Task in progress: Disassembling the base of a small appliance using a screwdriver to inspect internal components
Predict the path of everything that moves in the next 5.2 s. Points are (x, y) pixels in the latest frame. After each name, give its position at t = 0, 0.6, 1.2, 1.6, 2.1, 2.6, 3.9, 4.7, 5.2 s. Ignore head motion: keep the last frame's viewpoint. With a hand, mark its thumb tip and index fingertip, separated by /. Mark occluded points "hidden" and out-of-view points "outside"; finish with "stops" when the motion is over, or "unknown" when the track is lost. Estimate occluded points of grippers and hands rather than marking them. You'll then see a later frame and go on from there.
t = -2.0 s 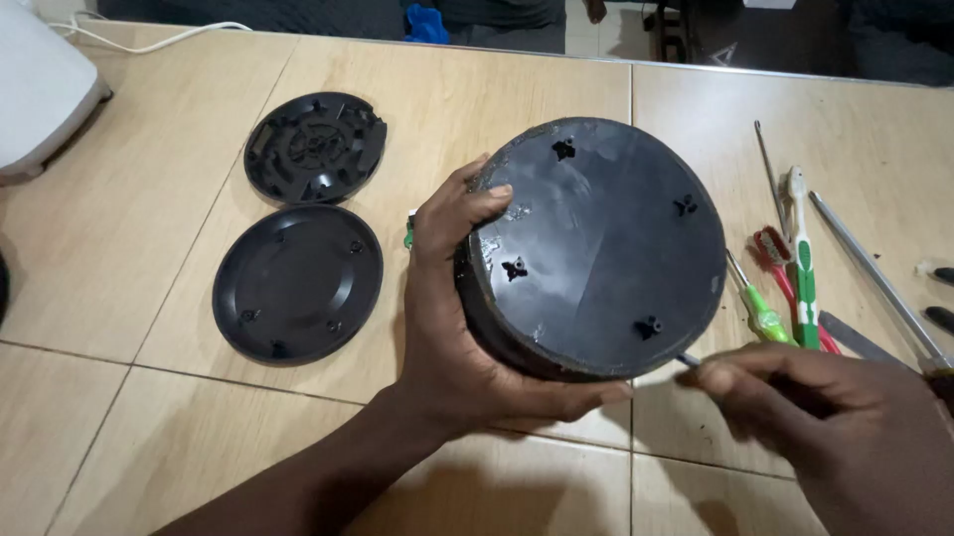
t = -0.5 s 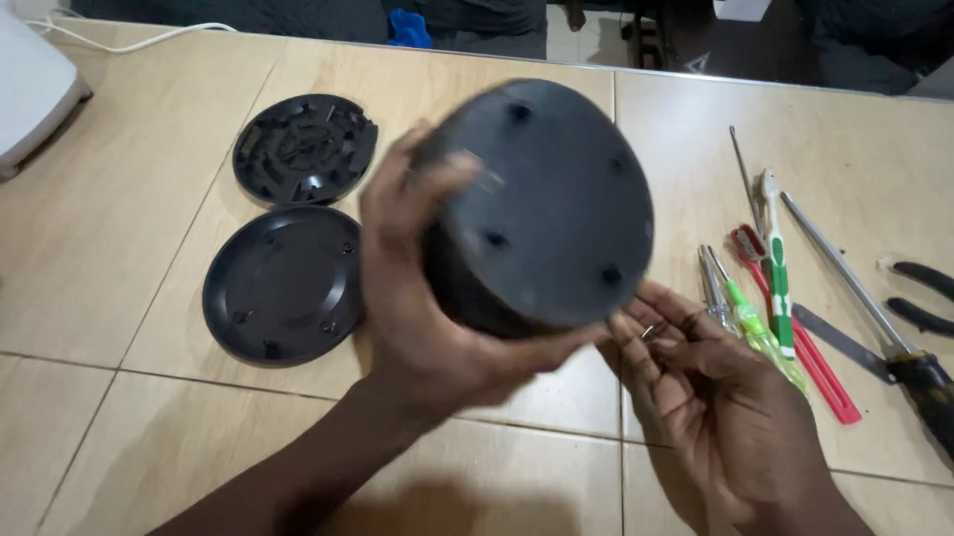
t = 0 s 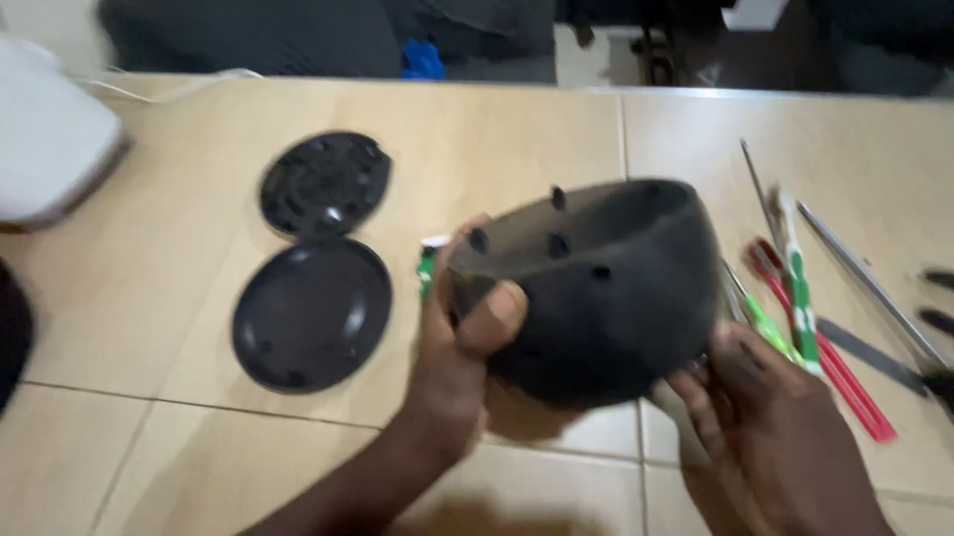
black plastic appliance housing: (584, 295) (566, 272) (561, 268) (561, 272) (574, 280) (656, 353) (633, 316) (597, 331) (578, 311)
small metal screw: (682, 350) (691, 353) (644, 363) hidden hidden hidden hidden hidden hidden
left hand: (513, 299)/(482, 225) (500, 282)/(488, 226) (487, 271)/(482, 223) (490, 275)/(481, 225) (486, 269)/(469, 198) (532, 289)/(568, 248) (528, 277)/(536, 217) (498, 282)/(510, 220) (503, 247)/(504, 195)
right hand: (682, 381)/(692, 359) (695, 368)/(681, 299) (676, 307)/(660, 258) (701, 333)/(680, 301) (650, 370)/(637, 351) (769, 293)/(802, 246) unknown

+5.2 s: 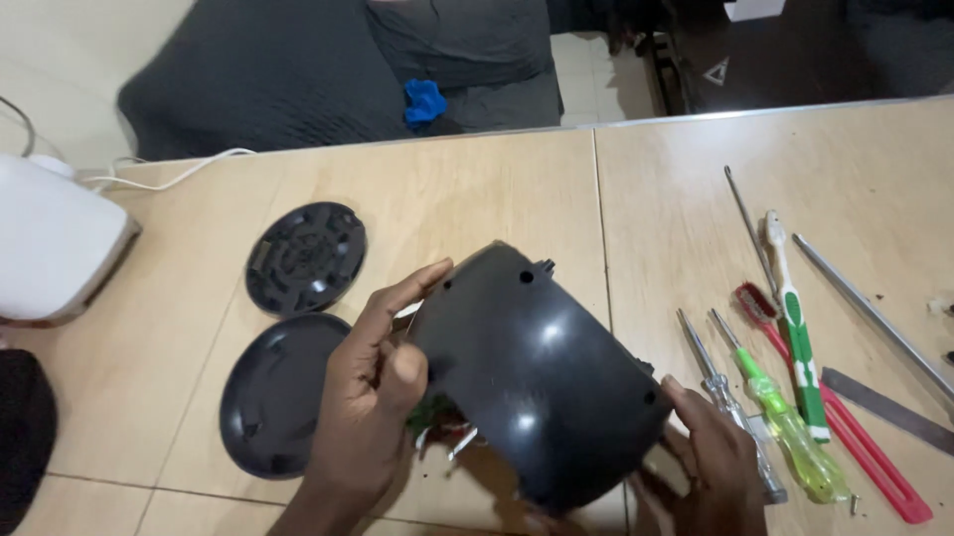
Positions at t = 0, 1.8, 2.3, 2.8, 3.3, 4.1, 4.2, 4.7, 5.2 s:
black plastic appliance housing: (537, 375) (562, 316) (558, 308) (564, 293) (547, 293) (535, 307) (536, 304) (536, 303) (526, 297)
left hand: (412, 346)/(440, 270) (535, 439)/(501, 349) (517, 420)/(492, 353) (507, 399)/(475, 343) (486, 390)/(464, 340) (529, 435)/(454, 346) (529, 433)/(458, 349) (513, 429)/(451, 346) (511, 408)/(444, 335)

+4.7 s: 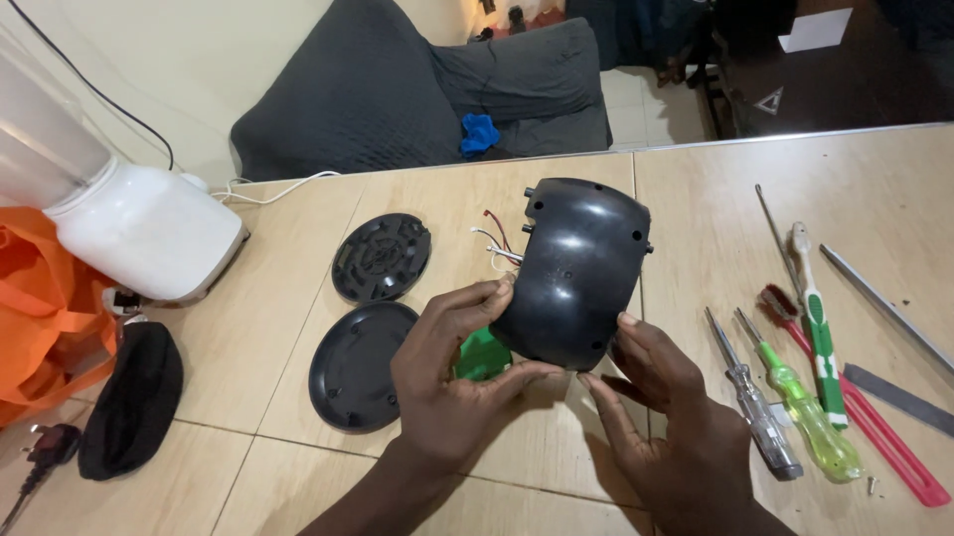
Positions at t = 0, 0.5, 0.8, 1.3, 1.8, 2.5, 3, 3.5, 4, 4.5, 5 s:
black plastic appliance housing: (574, 275) (566, 269) (562, 270) (564, 267) (568, 268) (569, 284) (552, 295) (564, 280) (558, 274) stops
left hand: (551, 367)/(505, 298) (551, 355)/(500, 289) (550, 355)/(496, 290) (531, 348)/(490, 275) (523, 361)/(504, 270) (509, 351)/(500, 255) (498, 344)/(504, 255) (543, 357)/(503, 270) (543, 351)/(505, 281) (541, 357)/(504, 297) (532, 355)/(498, 296)
right hand: (591, 391)/(636, 330) (596, 381)/(627, 310) (595, 379)/(617, 311) (585, 393)/(617, 317) (597, 350)/(654, 227) (621, 337)/(659, 274) (615, 345)/(620, 220) (563, 380)/(644, 258) (550, 365)/(629, 272) (558, 364)/(580, 307) (561, 363)/(590, 308)

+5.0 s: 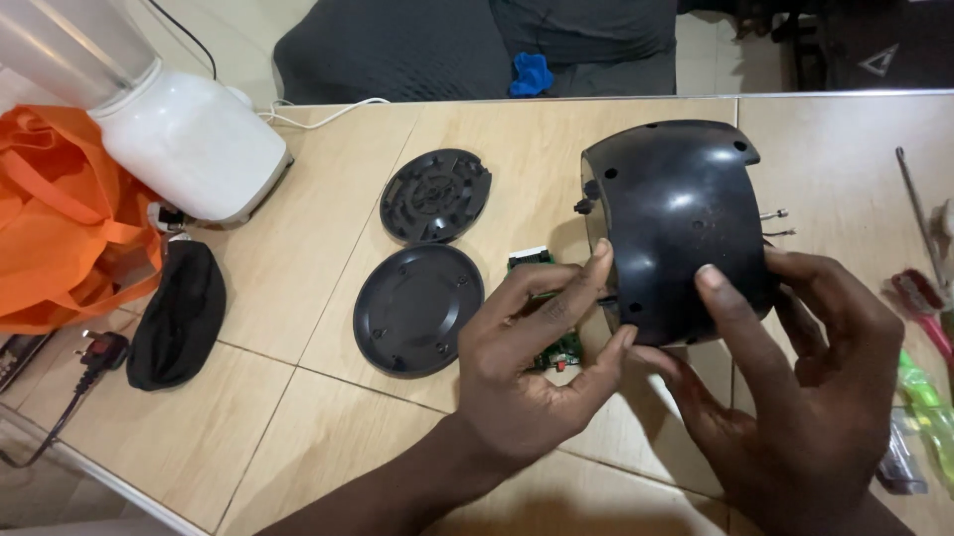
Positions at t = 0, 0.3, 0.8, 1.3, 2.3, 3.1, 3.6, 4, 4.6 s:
black plastic appliance housing: (675, 234) (681, 228) (689, 218) (690, 217) (639, 227) (630, 217) (659, 214) (678, 208) (678, 208)
left hand: (628, 326)/(606, 252) (627, 324)/(604, 258) (619, 316)/(604, 257) (614, 306)/(614, 265) (667, 335)/(555, 207) (646, 317)/(550, 201) (639, 317)/(575, 217) (626, 314)/(596, 247) (628, 316)/(597, 244)
right hand: (652, 337)/(712, 277) (652, 331)/(711, 274) (669, 326)/(710, 272) (680, 319)/(732, 261) (685, 328)/(704, 285) (684, 332)/(693, 275) (692, 324)/(722, 271) (704, 310)/(754, 257) (708, 311)/(761, 251)

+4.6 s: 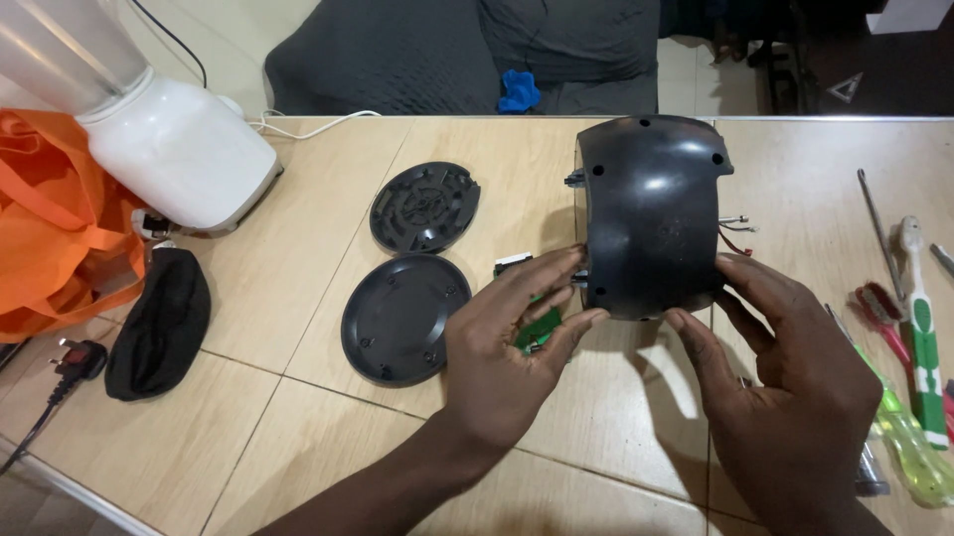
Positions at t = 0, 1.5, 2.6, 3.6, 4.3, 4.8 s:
black plastic appliance housing: (650, 219) (629, 265) (618, 263) (621, 265) (628, 275) (628, 278)
clear-handled screwdriver: (868, 466) (868, 466) hidden (834, 414) (799, 410) outside
left hand: (604, 320)/(575, 252) (670, 393)/(579, 221) (667, 376)/(574, 223) (668, 378)/(564, 221) (664, 399)/(573, 222) (663, 403)/(579, 230)
right hand: (679, 316)/(725, 260) (751, 403)/(737, 379) (692, 349)/(683, 343) (808, 386)/(826, 387) (808, 423)/(800, 398) outside

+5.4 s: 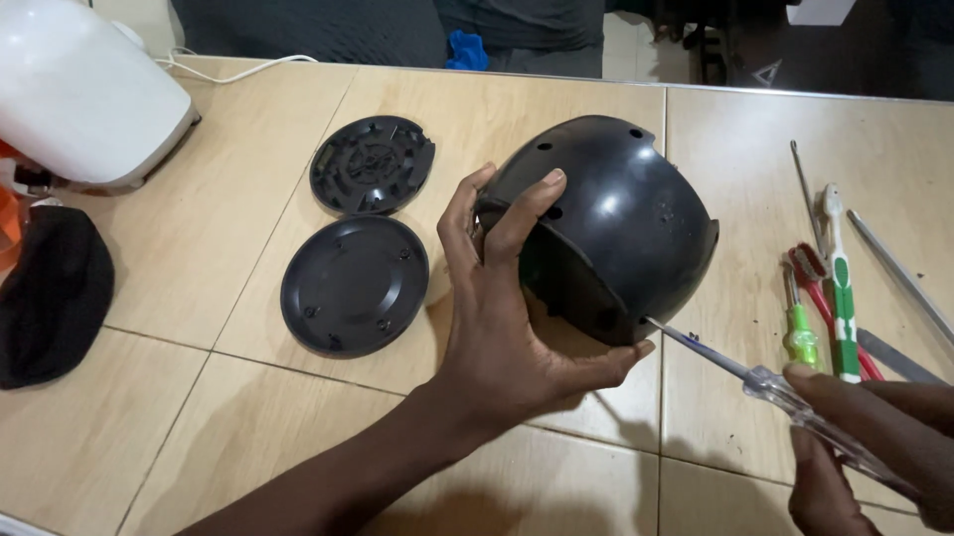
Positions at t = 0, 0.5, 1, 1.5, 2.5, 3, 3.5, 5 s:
clear-handled screwdriver: (790, 402) (792, 400) (750, 381) (721, 354) (754, 364) (754, 375) (733, 372) (723, 364)
left hand: (638, 356)/(556, 185) (643, 356)/(561, 188) (655, 365)/(579, 206) (646, 347)/(575, 206) (653, 337)/(561, 196) (651, 344)/(572, 201) (648, 338)/(586, 211) (629, 332)/(572, 197)
right hand: (814, 444)/(795, 372) (787, 408)/(790, 374) (743, 383)/(734, 366) (700, 357)/(706, 336) (726, 354)/(715, 348) (721, 352)/(712, 368) (710, 371)/(702, 336) (679, 340)/(688, 345)

